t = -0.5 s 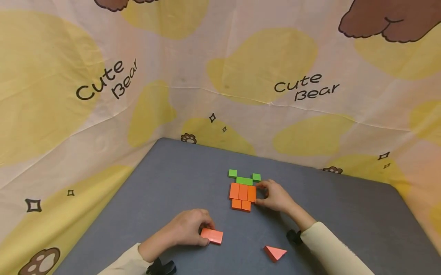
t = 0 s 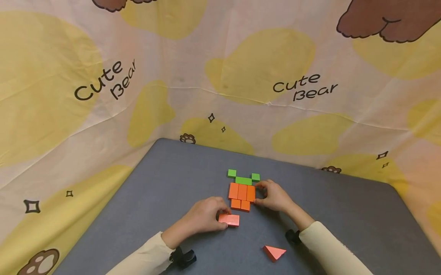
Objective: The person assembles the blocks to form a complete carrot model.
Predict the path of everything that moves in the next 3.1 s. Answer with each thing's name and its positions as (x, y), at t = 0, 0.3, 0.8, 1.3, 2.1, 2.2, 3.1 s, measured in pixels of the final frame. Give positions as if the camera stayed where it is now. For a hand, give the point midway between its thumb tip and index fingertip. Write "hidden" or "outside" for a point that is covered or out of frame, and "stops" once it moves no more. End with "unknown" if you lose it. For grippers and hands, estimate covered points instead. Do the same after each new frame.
orange rectangular block: (229, 219) (238, 216) (241, 214) stops
orange triangular block: (275, 252) (275, 252) (275, 252) (275, 252) (276, 252) (276, 252) (256, 235)
left hand: (226, 221) (234, 217) (238, 215) (237, 214) (237, 214) (237, 215) (232, 202)
right hand: (252, 195) (252, 195) (253, 195) (255, 198) (268, 244) (269, 249) (251, 236)

